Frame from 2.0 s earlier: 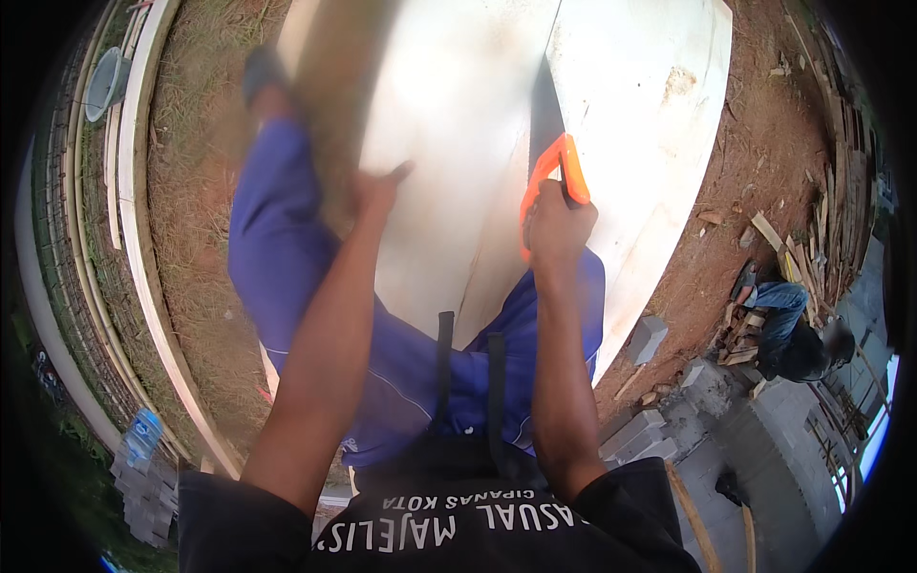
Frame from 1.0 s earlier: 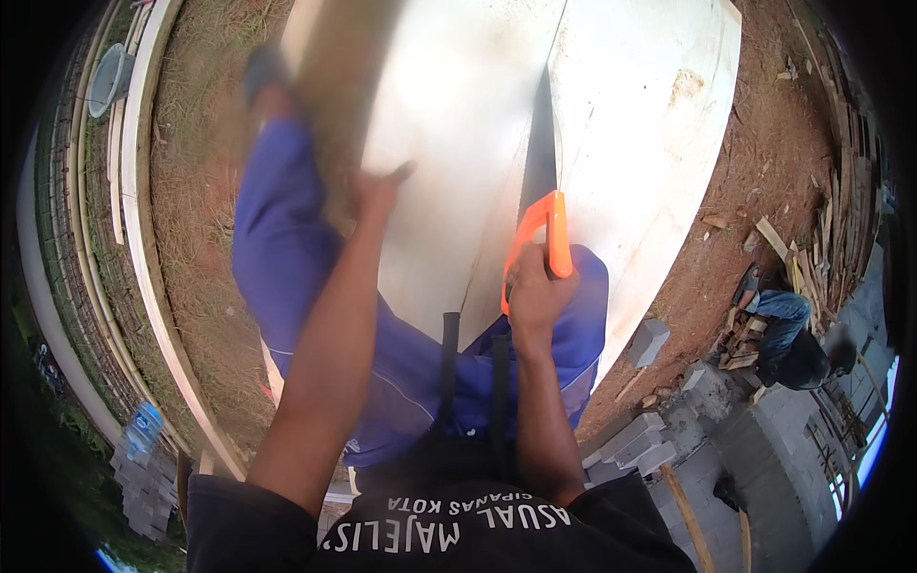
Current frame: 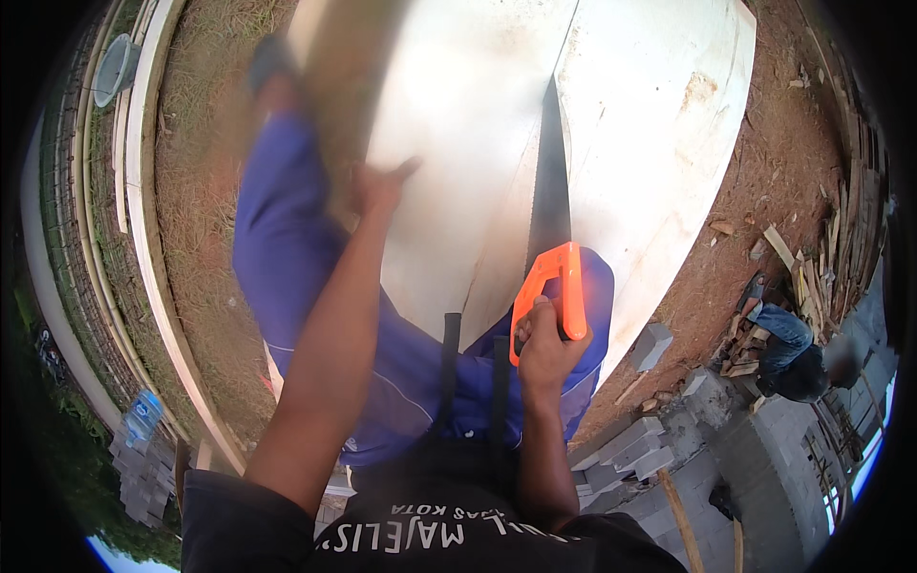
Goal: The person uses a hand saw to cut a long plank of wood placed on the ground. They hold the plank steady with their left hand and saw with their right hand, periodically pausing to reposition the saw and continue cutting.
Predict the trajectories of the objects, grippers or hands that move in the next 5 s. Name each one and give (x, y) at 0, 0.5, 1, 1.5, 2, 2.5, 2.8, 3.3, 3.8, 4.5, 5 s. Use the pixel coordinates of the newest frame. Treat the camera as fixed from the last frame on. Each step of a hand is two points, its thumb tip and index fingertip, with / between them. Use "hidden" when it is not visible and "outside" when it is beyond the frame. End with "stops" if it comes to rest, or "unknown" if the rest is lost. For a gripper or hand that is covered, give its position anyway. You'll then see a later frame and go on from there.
hand saw with orange handle: (553, 241) (549, 240) (554, 220) (561, 175) (561, 151) (570, 128) (563, 236) (555, 248) (553, 227) (568, 106) (554, 121)
right hand: (538, 276)/(536, 288) (534, 273)/(533, 287) (540, 272)/(538, 290) (545, 226)/(545, 246) (536, 200)/(535, 220) (552, 161)/(548, 183) (549, 274)/(545, 292) (544, 285)/(541, 302) (538, 278)/(537, 299) (541, 147)/(539, 169) (539, 155)/(535, 172)

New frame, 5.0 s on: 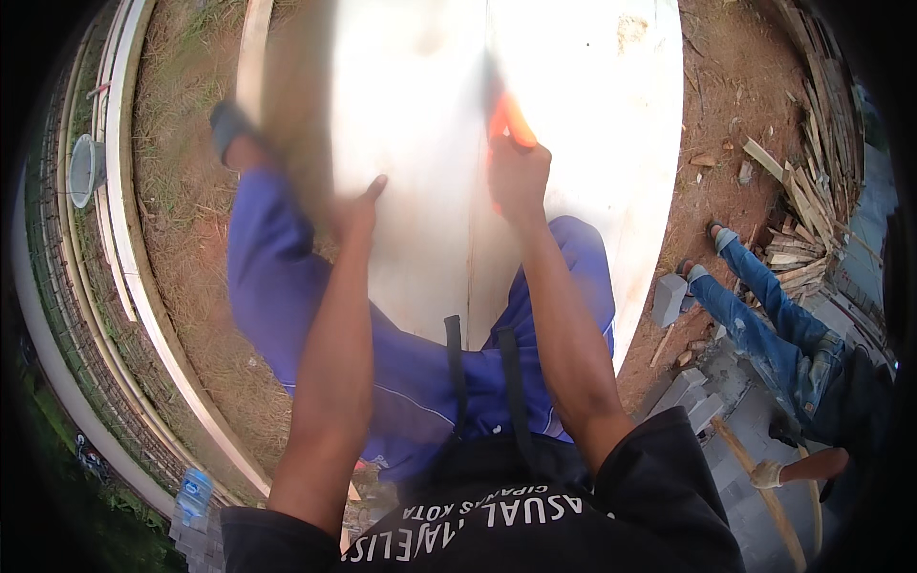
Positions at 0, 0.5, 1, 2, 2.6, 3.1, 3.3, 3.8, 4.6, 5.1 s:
hand saw with orange handle: (503, 106) (507, 153) (514, 184) (519, 233) (522, 177) (515, 150) (505, 140) (507, 183) (515, 105) (509, 118)
right hand: (497, 142)/(498, 159) (504, 200)/(505, 218) (514, 237)/(517, 250) (516, 291)/(509, 297) (517, 232)/(510, 239) (515, 197)/(514, 211) (507, 181)/(511, 203) (502, 234)/(497, 235) (498, 128)/(502, 149) (498, 156)/(500, 173)

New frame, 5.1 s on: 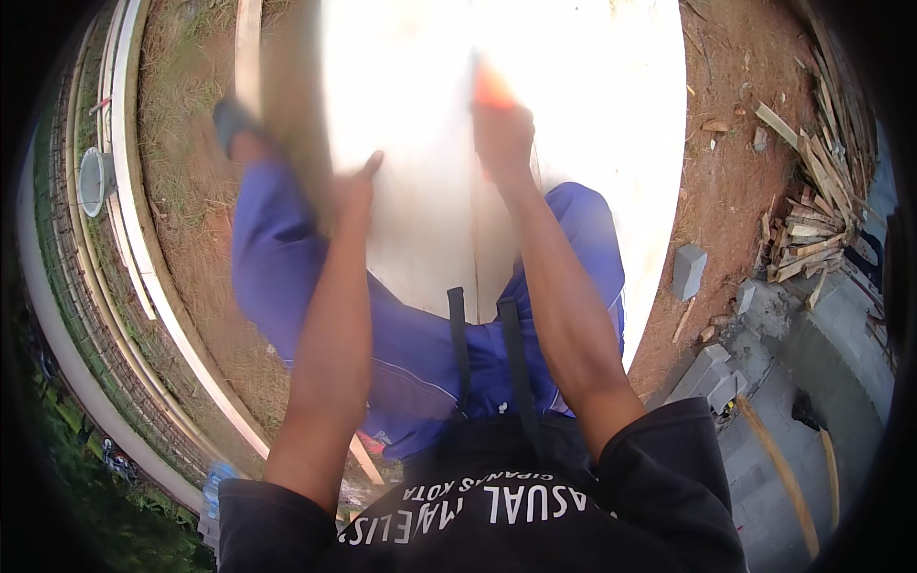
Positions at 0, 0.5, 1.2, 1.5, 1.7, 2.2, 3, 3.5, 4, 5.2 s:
hand saw with orange handle: (489, 83) (484, 114) (500, 178) (507, 200) (492, 137) (480, 149) (459, 143) (477, 135) (507, 141) (500, 166)
left hand: (383, 166)/(345, 183) (379, 159)/(346, 180) (383, 156)/(346, 175) (380, 159)/(346, 176) (379, 163)/(345, 179) (379, 151)/(341, 171) (416, 226)/(385, 221) (493, 293)/(470, 282) (431, 287)/(428, 284) (353, 410)/(366, 400)
right hand: (482, 122)/(486, 139) (482, 155)/(484, 170) (501, 231)/(497, 235) (504, 254)/(503, 263) (490, 184)/(491, 198) (471, 193)/(477, 207) (446, 208)/(456, 199) (466, 185)/(484, 173) (505, 183)/(513, 193) (500, 214)/(501, 228)

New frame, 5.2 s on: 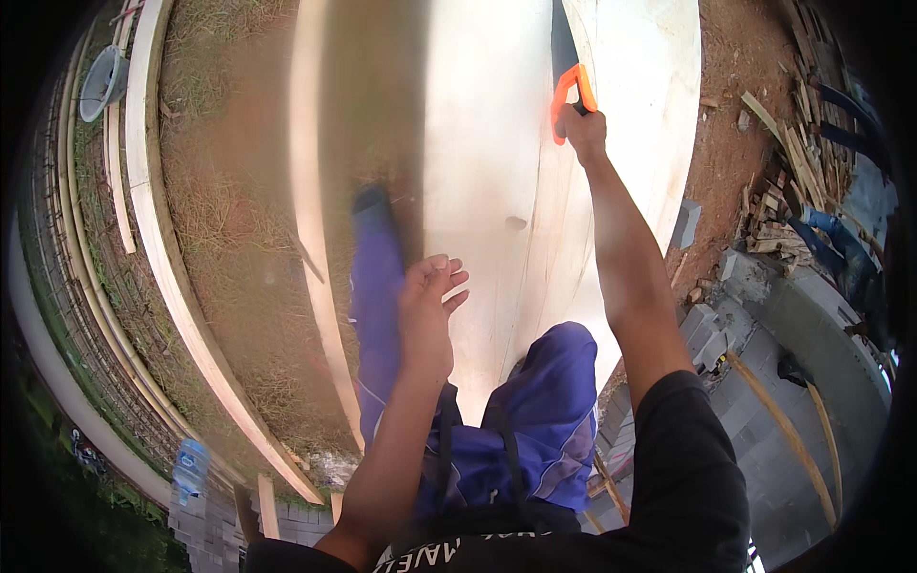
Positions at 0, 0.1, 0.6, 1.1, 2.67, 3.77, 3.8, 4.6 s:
hand saw with orange handle: (570, 70) (563, 60) (552, 58) (567, 62) (590, 124) (581, 64) (581, 52) (587, 120)
left hand: (440, 262)/(447, 260) (448, 234)/(452, 230) (506, 238)/(478, 233) (458, 205)/(399, 204) (452, 207)/(412, 204) (458, 207)/(419, 202) (461, 206)/(423, 200) (456, 204)/(412, 203)
right hand: (565, 110)/(566, 122) (558, 103)/(562, 116) (542, 100)/(541, 107) (555, 88)/(555, 97) (594, 153)/(597, 164) (584, 91)/(587, 107) (581, 68)/(585, 86) (592, 150)/(594, 164)

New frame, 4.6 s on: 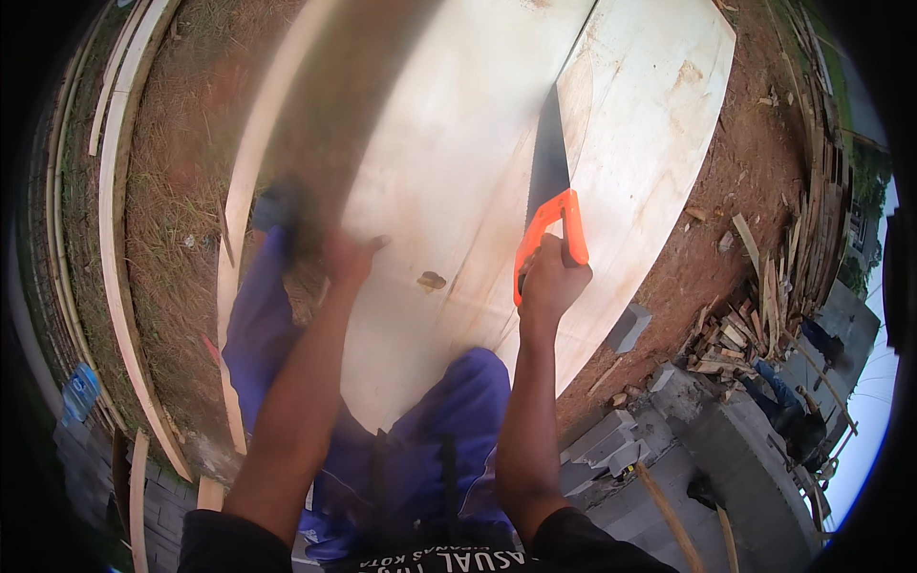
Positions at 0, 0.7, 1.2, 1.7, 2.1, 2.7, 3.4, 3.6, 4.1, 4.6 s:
hand saw with orange handle: (553, 193) (566, 131) (558, 158) (547, 186) (555, 147) (529, 252) (567, 120) (524, 240) (524, 266) (522, 261)
right hand: (546, 230)/(542, 246) (567, 159)/(569, 173) (559, 193)/(559, 208) (545, 229)/(543, 241) (547, 180)/(547, 196) (517, 278)/(509, 298) (548, 141)/(546, 161) (515, 255)/(508, 277) (516, 304)/(508, 321) (509, 304)/(499, 301)

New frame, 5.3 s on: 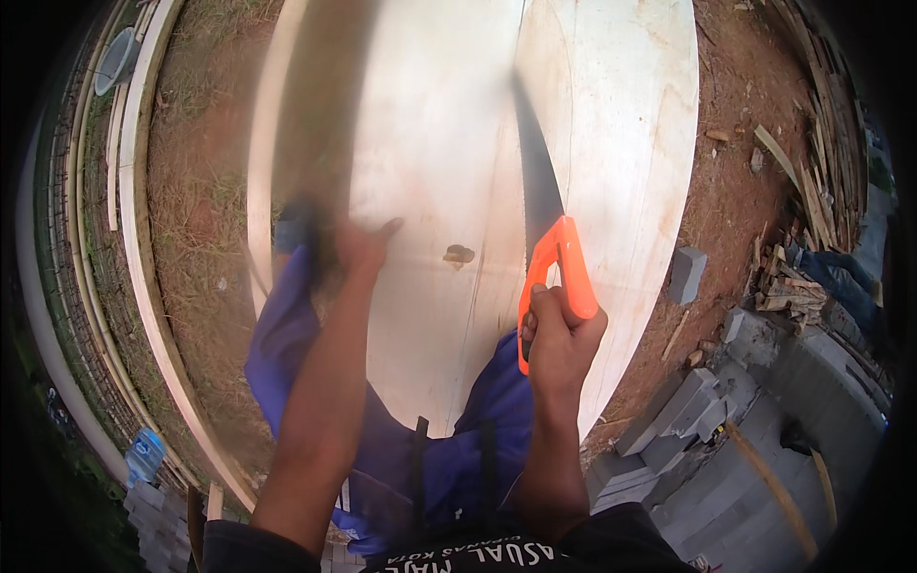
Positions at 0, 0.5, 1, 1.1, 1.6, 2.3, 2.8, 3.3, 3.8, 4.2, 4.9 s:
hand saw with orange handle: (549, 218) (530, 190) (527, 220) (525, 199) (523, 159) (528, 121) (526, 149) (524, 183) (528, 230) (530, 201) (533, 140)
right hand: (535, 278)/(532, 292) (522, 241)/(521, 252) (516, 242)/(519, 259) (518, 223)/(522, 241) (511, 216)/(509, 189) (514, 168)/(515, 181) (517, 196)/(518, 215) (511, 240)/(507, 225) (523, 283)/(511, 274) (527, 235)/(521, 211) (536, 181)/(530, 185)

